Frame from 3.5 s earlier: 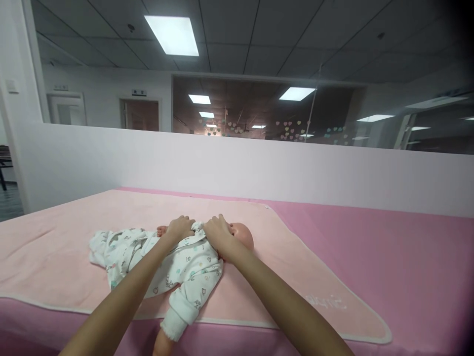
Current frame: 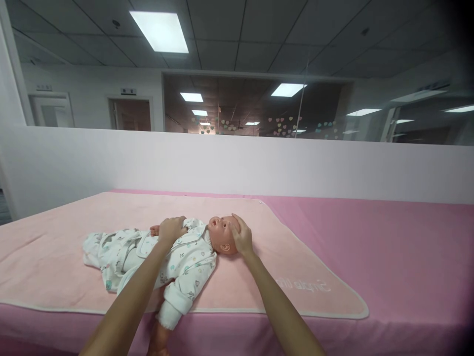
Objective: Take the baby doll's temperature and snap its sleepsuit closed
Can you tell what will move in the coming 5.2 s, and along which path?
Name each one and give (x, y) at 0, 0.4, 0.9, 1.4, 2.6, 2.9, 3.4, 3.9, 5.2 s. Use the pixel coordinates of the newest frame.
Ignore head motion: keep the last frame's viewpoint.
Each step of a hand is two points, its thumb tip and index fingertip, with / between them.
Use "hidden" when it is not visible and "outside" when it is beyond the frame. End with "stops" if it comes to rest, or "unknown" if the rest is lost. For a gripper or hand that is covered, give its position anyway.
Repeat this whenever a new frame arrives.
glass thermometer with blue end: hidden hidden hidden hidden (202, 220) (229, 254) (251, 267) stops
left hand: (184, 226)/(186, 221) (185, 226)/(186, 221) (175, 219)/(179, 217) (197, 236)/(201, 230) (188, 227)/(191, 221) (189, 225)/(192, 221) (191, 226)/(192, 222) (188, 225)/(189, 221) (191, 229)/(194, 225)
right hand: (231, 223)/(232, 214) (235, 219)/(231, 217) (244, 219)/(239, 222) (194, 245)/(195, 248) (227, 219)/(225, 214) (248, 249)/(247, 244) (220, 244)/(213, 245) (196, 237)/(188, 236) (195, 234)/(189, 229)

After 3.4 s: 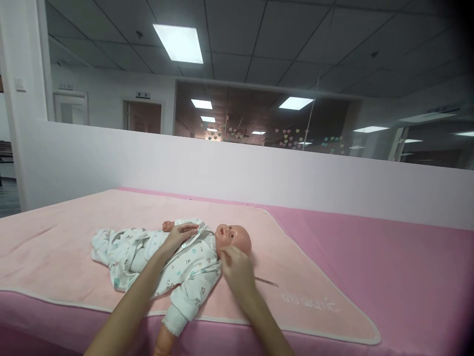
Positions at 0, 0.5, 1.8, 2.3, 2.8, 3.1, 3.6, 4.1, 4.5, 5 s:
left hand: (198, 230)/(199, 226) (196, 230)/(196, 226) (199, 234)/(201, 230) (199, 232)/(201, 233) (199, 238)/(203, 234) (199, 238)/(203, 235) (199, 235)/(200, 238) (199, 234)/(201, 238) (199, 236)/(202, 233) (191, 239)/(194, 233)
right hand: (227, 251)/(220, 252) (203, 242)/(195, 240) (202, 239)/(196, 234) (203, 239)/(196, 233) (203, 238)/(198, 234) (203, 238)/(197, 235) (202, 239)/(196, 235) (203, 239)/(196, 236) (201, 240)/(196, 236) (200, 237)/(198, 233)

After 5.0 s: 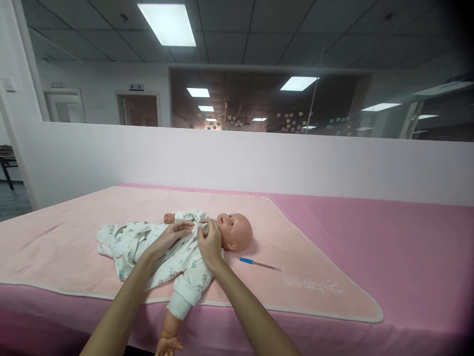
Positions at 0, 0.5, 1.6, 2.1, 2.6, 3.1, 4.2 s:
left hand: (192, 230)/(195, 224) (186, 243)/(187, 234) (185, 240)/(188, 235) (181, 238)/(186, 233) (178, 235)/(181, 234) (179, 248)/(182, 237) (170, 249)/(172, 241)
right hand: (201, 228)/(199, 224) (192, 237)/(190, 237) (190, 235)/(190, 235) (189, 234)/(189, 236) (189, 234)/(189, 236) (183, 241)/(176, 237) (184, 238)/(180, 237)

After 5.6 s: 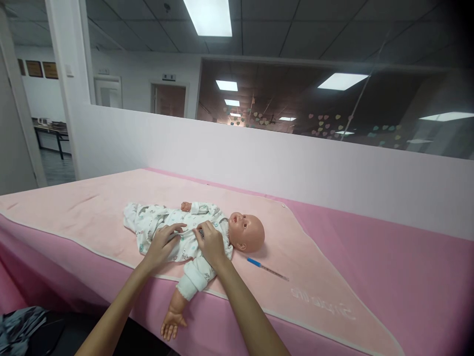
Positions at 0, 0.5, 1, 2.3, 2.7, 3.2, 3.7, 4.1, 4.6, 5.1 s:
glass thermometer with blue end: (267, 269) (267, 269) (267, 269) (267, 269) (266, 269) (266, 255) (339, 175) (265, 240) (262, 268) (258, 263)
left hand: (179, 235)/(186, 226) (179, 233)/(186, 229) (177, 233)/(182, 235) (187, 234)/(189, 233) (197, 209)/(198, 204) (217, 224)/(218, 224) (216, 223)/(217, 224) (214, 224)/(217, 224) stops
right hand: (196, 228)/(198, 231) (197, 228)/(198, 230) (196, 229)/(197, 231) (201, 234)/(198, 232) (280, 273)/(273, 267) (288, 241)/(293, 260) (304, 190)/(330, 207) (286, 220)/(306, 244) (279, 257)/(282, 272) (226, 218)/(221, 221)

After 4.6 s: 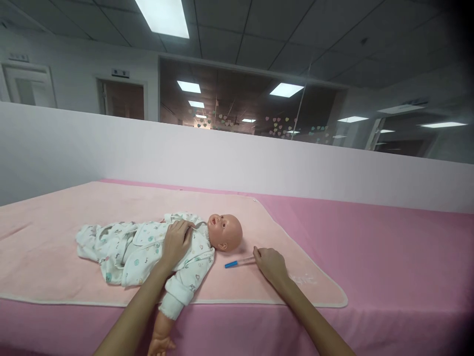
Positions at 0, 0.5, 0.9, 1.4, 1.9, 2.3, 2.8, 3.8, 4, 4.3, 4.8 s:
left hand: (191, 230)/(195, 229) (190, 231)/(195, 230) (190, 227)/(192, 225) (188, 228)/(192, 228) (166, 226)/(171, 224) (173, 237)/(176, 236) (173, 234)/(175, 236) (173, 235)/(175, 236) (174, 237)/(175, 236) (173, 236)/(176, 233) (169, 235)/(172, 235)
right hand: (256, 248)/(260, 261) (204, 222)/(200, 226) (195, 229)/(189, 226) (194, 229)/(189, 223) (197, 227)/(190, 222) (195, 232)/(186, 227) (179, 237)/(177, 236) (179, 236)/(180, 235) (180, 236)/(180, 236) (181, 235)/(180, 238) (184, 232)/(183, 236)

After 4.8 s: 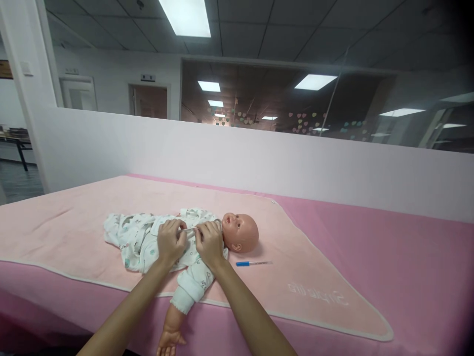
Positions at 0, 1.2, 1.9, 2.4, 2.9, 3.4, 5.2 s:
left hand: (182, 230)/(185, 230) (166, 233)/(170, 230) (167, 233)/(172, 232) (173, 233)/(172, 233) (173, 231)/(168, 235) (200, 218)/(199, 215) (199, 210)/(205, 206)
right hand: (196, 228)/(195, 232) (196, 228)/(195, 231) (196, 229)/(195, 232) (196, 229)/(195, 232) (197, 235)/(195, 236) (276, 273)/(270, 271) unknown

